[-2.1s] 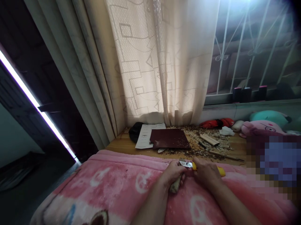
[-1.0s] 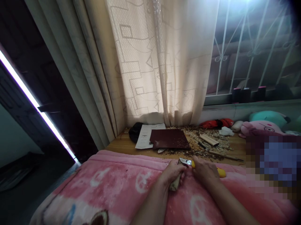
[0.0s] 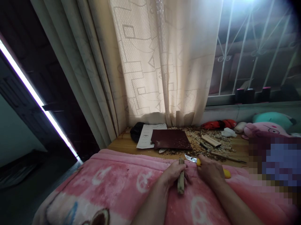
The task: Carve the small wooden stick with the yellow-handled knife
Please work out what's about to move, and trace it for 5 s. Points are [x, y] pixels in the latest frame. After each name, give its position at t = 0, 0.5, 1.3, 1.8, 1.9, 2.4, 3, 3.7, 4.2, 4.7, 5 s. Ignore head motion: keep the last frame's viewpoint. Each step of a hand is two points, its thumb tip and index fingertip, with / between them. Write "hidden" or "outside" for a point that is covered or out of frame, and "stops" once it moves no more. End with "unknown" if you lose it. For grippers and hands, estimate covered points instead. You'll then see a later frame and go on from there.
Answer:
small wooden stick: [181, 177] [183, 179] [186, 179] [187, 180] [186, 180] [180, 178] stops
left hand: [186, 167]/[188, 167] [188, 170]/[189, 170] [194, 173]/[194, 172] [191, 173]/[188, 172] [192, 174]/[188, 171] [189, 173]/[190, 172] [186, 175]/[188, 174] [186, 176]/[188, 175] [185, 175]/[188, 173] [186, 175]/[190, 174] [185, 176]/[188, 176]
right hand: [201, 163]/[201, 164] [201, 164]/[201, 164] [201, 164]/[200, 165] [204, 158]/[200, 153] [202, 161]/[199, 157] [198, 166]/[197, 165] stops

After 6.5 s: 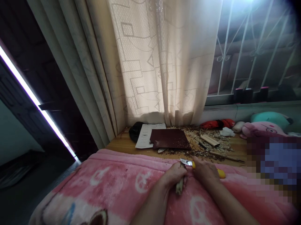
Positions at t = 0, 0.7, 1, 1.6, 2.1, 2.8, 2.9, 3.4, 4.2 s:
small wooden stick: [180, 179] [175, 170] [174, 168] [175, 168] [172, 170] [181, 174] stops
yellow-handled knife: [202, 167] [210, 162] [211, 165] [208, 167] [208, 168] [211, 166] [210, 165] [209, 168] [208, 164]
left hand: [185, 176]/[188, 178] [180, 167]/[181, 163] [178, 163]/[179, 160] [180, 161]/[181, 159] [179, 163]/[173, 168] [186, 164]/[181, 171] [185, 164]/[180, 170] [163, 142]/[171, 140] [175, 145]/[171, 141]
right hand: [197, 165]/[195, 165] [204, 158]/[199, 152] [203, 161]/[201, 161] [197, 165]/[197, 160] [194, 164]/[197, 162] [203, 163]/[202, 161] [203, 163]/[201, 161] [200, 164]/[199, 163] [199, 162]/[198, 158]

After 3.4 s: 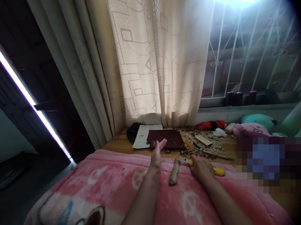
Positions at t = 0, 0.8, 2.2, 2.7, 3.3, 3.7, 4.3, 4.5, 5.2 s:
yellow-handled knife: [201, 166] [200, 162] [193, 162] [194, 163] [195, 164] [195, 164] [194, 164] [194, 165] [196, 163]
left hand: [158, 142]/[166, 139] [169, 144]/[166, 141] [178, 161]/[179, 158] [178, 162]/[179, 159] [180, 164]/[181, 162] [180, 164]/[181, 162] [178, 165]/[181, 162] [180, 167]/[182, 164] [181, 168]/[184, 164]
right hand: [192, 163]/[192, 161] [193, 160]/[191, 156] [182, 159]/[187, 161] [185, 161]/[188, 162] [190, 162]/[189, 161] [190, 163]/[189, 162] [187, 162]/[188, 162] [188, 161]/[188, 162] [190, 161]/[191, 162]

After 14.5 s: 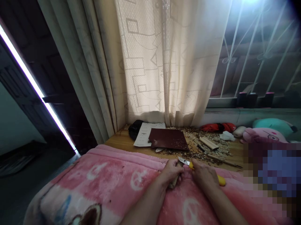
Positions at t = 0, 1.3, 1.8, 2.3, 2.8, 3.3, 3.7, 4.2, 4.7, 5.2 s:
yellow-handled knife: [200, 170] [205, 167] [200, 169] [200, 169] [203, 167] [200, 168] [200, 169] [206, 167] [204, 167] [203, 166]
left hand: [185, 171]/[185, 168] [184, 169]/[186, 165] [183, 168]/[185, 165] [184, 168]/[185, 165] [184, 170]/[186, 168] [184, 168]/[185, 165] [183, 169]/[185, 166] [183, 170]/[185, 167] [184, 169]/[185, 165] [176, 155]/[183, 163]
right hand: [193, 167]/[194, 167] [199, 164]/[198, 164] [195, 167]/[193, 167] [195, 168]/[193, 167] [196, 164]/[197, 163] [195, 168]/[193, 166] [195, 167]/[193, 166] [197, 164]/[199, 164] stops

